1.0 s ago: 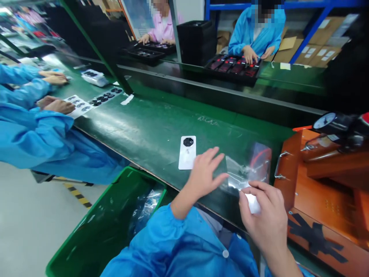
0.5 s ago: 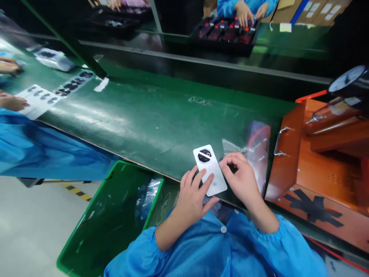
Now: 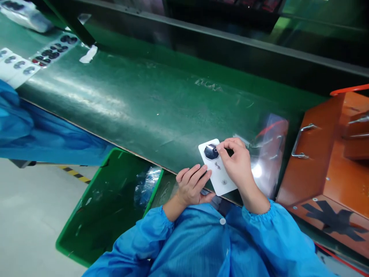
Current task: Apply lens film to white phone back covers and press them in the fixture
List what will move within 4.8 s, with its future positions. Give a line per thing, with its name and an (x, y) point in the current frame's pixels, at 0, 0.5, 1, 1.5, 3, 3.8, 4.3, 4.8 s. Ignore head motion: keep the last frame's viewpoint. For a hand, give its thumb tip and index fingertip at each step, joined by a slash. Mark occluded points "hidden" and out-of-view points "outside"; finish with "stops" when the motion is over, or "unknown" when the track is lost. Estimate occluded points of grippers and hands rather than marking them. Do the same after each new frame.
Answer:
left hand: (214, 196)/(210, 172) (215, 196)/(210, 171) (217, 193)/(211, 173) (218, 195)/(213, 174) (218, 195)/(215, 175) (199, 180)/(203, 171) stops
right hand: (219, 145)/(217, 149) (216, 144)/(215, 149) (222, 144)/(220, 147) (216, 148)/(213, 152) (217, 149)/(215, 148) (214, 196)/(209, 183) stops

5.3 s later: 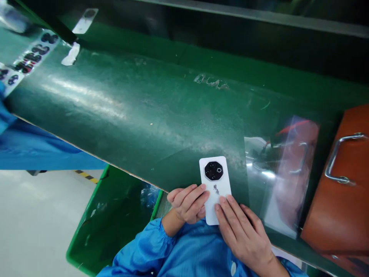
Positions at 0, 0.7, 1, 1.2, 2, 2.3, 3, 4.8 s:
white phone back cover: (216, 190) (216, 190) (215, 192) (219, 194) outside hidden outside outside
right hand: (222, 222)/(215, 208) (224, 225)/(216, 207) (223, 226)/(216, 207) (223, 229)/(216, 211) outside unknown

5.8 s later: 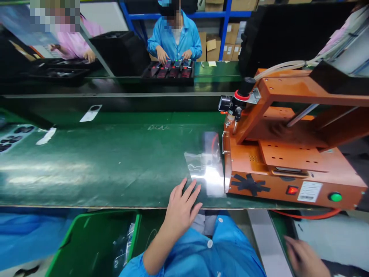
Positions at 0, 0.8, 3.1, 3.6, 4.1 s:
white phone back cover: (91, 113) (91, 113) (112, 104) (151, 105) (154, 124)
left hand: (197, 204)/(200, 188) (184, 161)/(183, 153) (129, 116)/(118, 115) (152, 117)/(143, 111) (148, 128)/(147, 120)
right hand: (290, 248)/(284, 242) (189, 154)/(185, 153) unknown

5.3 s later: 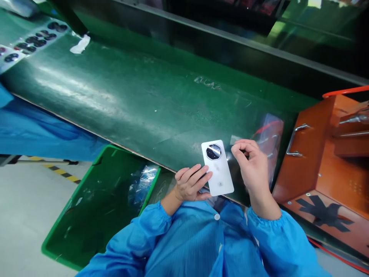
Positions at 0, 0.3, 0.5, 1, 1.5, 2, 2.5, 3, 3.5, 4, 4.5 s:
small clear lens film: (228, 150) (231, 148) (236, 149) hidden hidden hidden hidden hidden hidden hidden hidden
left hand: (211, 199)/(211, 174) (210, 199)/(210, 174) (209, 199)/(211, 175) (210, 183)/(211, 169) (205, 174)/(205, 159) (210, 190)/(204, 177) (211, 193)/(202, 178) (211, 197)/(201, 179) (212, 197)/(199, 180) (213, 192)/(206, 179) (207, 181)/(212, 168)
right hand: (234, 149)/(232, 151) (237, 147)/(235, 150) (243, 146)/(242, 151) (244, 172)/(243, 175) (217, 193)/(220, 196) (219, 194)/(220, 196) (220, 193)/(222, 196) (220, 195)/(221, 197) (220, 194)/(221, 197) (220, 194)/(222, 196) (227, 193)/(227, 197)

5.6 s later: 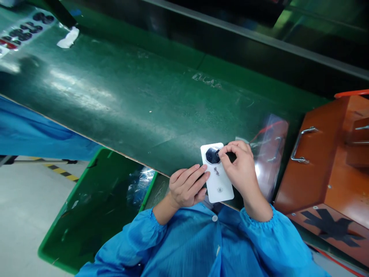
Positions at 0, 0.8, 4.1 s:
white phone back cover: (217, 172) (217, 173) outside
left hand: (205, 189)/(210, 173) (206, 190)/(211, 174) (273, 219)/(266, 213)
right hand: (223, 153)/(220, 155) (224, 153)/(221, 155) outside

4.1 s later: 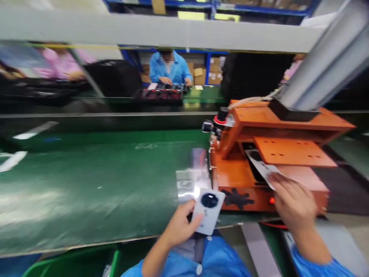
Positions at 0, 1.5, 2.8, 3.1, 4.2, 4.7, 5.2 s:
white phone back cover: (207, 212) (207, 215) (211, 231) (223, 240) outside outside hidden
white phone back cover: (264, 168) (260, 163) (269, 183) stops
left hand: (207, 215)/(207, 215) (204, 217)/(208, 209) (207, 230)/(210, 223) (232, 239)/(234, 243) outside/(266, 268) unknown
right hand: (276, 188)/(268, 176) (258, 178)/(254, 163) (298, 175)/(298, 167) (316, 226)/(321, 212) outside outside (301, 269)/(295, 258)

